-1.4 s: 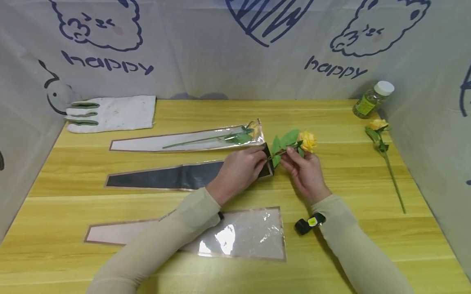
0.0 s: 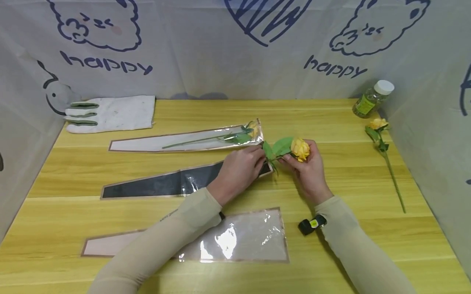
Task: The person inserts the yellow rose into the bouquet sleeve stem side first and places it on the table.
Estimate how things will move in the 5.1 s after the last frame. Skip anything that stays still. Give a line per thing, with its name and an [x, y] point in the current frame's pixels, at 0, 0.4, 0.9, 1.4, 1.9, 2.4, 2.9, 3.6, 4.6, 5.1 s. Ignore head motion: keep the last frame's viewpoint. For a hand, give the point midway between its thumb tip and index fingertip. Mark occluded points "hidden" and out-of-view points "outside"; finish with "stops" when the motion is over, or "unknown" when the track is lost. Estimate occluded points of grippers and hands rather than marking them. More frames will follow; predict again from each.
yellow rose: [271, 159] [268, 158] [265, 158] [265, 159] [270, 159] [269, 161] [268, 163] [261, 170] [256, 171] [256, 171]
left hand: [262, 157] [260, 156] [261, 156] [263, 155] [265, 156] [264, 157] [264, 158] [264, 160] [259, 163] [255, 167]
right hand: [285, 150] [290, 143] [283, 150] [281, 151] [275, 153] [275, 153] [271, 156] [268, 163] [269, 162] [268, 166]

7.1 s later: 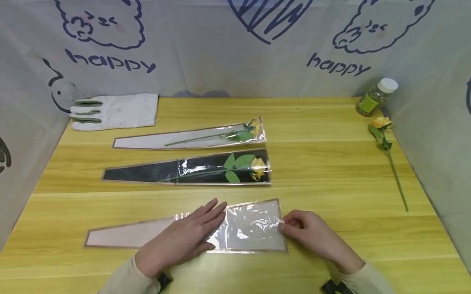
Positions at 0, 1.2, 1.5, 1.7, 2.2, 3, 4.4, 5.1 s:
pale pink bouquet sleeve: [190, 229] [188, 223] [188, 223] [187, 222] [187, 224] [188, 209] stops
left hand: [220, 226] [268, 209] [270, 208] [269, 205] [268, 208] [263, 208] stops
right hand: [275, 222] [275, 215] [276, 216] [275, 217] [275, 213] [276, 218] [299, 194] [383, 165]

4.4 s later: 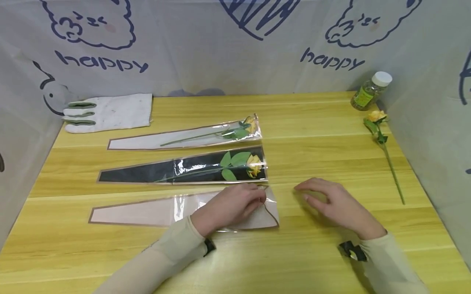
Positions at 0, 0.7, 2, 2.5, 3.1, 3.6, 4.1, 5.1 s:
yellow rose: [384, 147] [384, 147] [380, 148] [376, 138] [364, 137] [358, 150] [349, 159] [334, 178]
right hand: [295, 190] [378, 159] [373, 169] [361, 156] [340, 158] [329, 164] [317, 175] [300, 185]

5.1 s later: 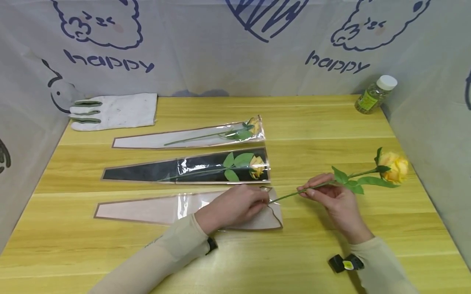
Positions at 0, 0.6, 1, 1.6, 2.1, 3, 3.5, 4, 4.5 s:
yellow rose: [339, 180] [324, 184] [317, 182] [313, 178] [309, 179] [299, 184] [294, 185] stops
left hand: [263, 203] [267, 198] [267, 197] [267, 195] [267, 192] [266, 193] [269, 191] stops
right hand: [303, 187] [290, 188] [286, 186] [293, 178] [292, 176] [300, 177] [297, 177] [305, 172] [306, 171]

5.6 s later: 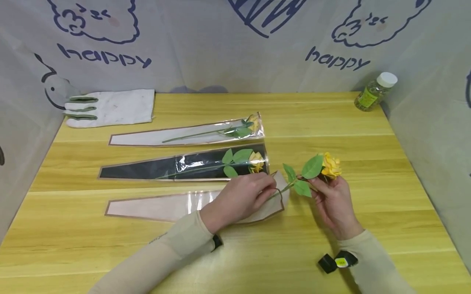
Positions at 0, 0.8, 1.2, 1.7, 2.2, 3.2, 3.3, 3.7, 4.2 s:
yellow rose: [291, 184] [299, 179] [301, 179] [290, 181] [288, 179] [283, 184] [280, 185] [278, 186] [276, 190]
left hand: [272, 189] [270, 191] [273, 186] [275, 182] stops
right hand: [305, 169] [315, 165] [313, 171] [306, 166] [308, 162] [308, 162] [305, 164] [303, 170] [299, 174]

